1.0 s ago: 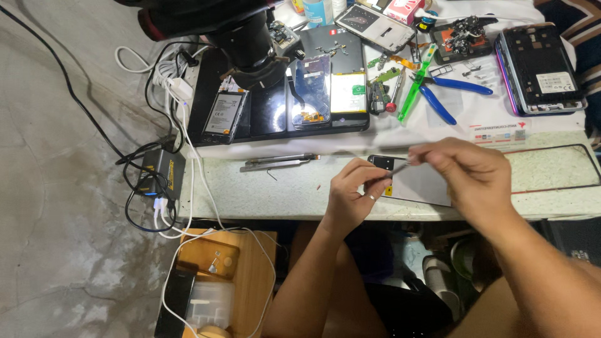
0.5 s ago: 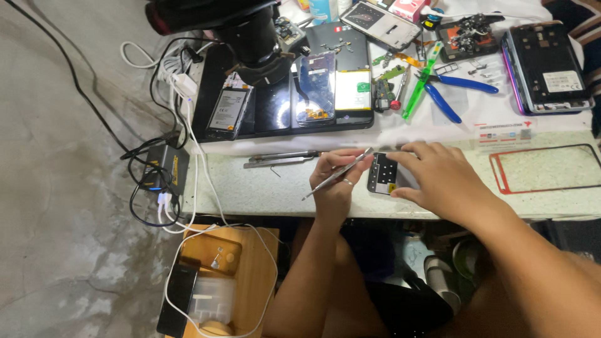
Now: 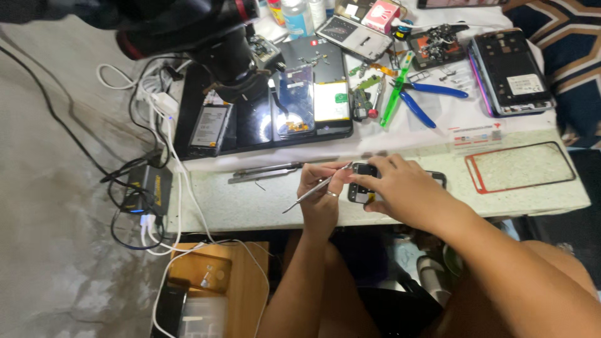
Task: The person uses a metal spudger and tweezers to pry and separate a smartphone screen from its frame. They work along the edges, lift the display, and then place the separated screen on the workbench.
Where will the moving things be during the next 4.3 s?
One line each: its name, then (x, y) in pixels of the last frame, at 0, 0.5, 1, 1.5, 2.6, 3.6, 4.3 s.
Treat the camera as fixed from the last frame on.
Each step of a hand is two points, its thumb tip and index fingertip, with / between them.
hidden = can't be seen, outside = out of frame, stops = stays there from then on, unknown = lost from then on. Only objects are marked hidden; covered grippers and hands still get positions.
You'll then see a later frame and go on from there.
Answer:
metal spudger: (317, 188) (319, 187) (327, 179) (330, 178) (347, 171) (339, 168) (344, 171)
opened black smartphone with yellow sticker: (396, 188) (397, 194) (405, 181) (412, 184) (419, 181) (410, 177) (414, 178)
left hand: (341, 172)/(334, 173) (346, 174)/(344, 169) (352, 165)/(352, 159) (355, 164)/(353, 157) (372, 161)/(370, 146) (363, 158)/(363, 147) (367, 161)/(366, 148)
right hand: (369, 211)/(347, 176) (369, 219)/(351, 185) (380, 203)/(363, 171) (388, 207)/(363, 177) (392, 204)/(374, 164) (382, 198)/(365, 161) (386, 200)/(371, 159)

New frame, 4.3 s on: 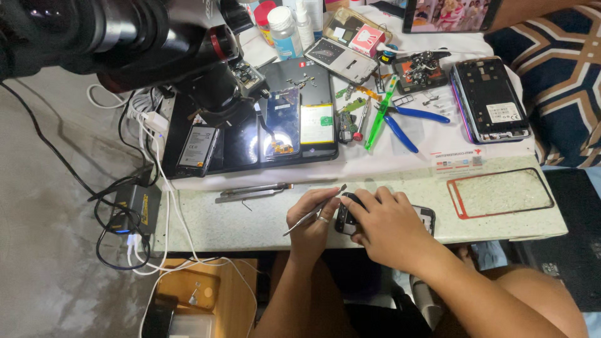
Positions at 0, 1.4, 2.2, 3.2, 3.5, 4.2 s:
metal spudger: (315, 210) (338, 253) (337, 254) (337, 253) (336, 252) (337, 246)
left hand: (338, 201)/(337, 188) (346, 224)/(342, 220) (343, 228)/(340, 220) (343, 226)/(341, 220) stops

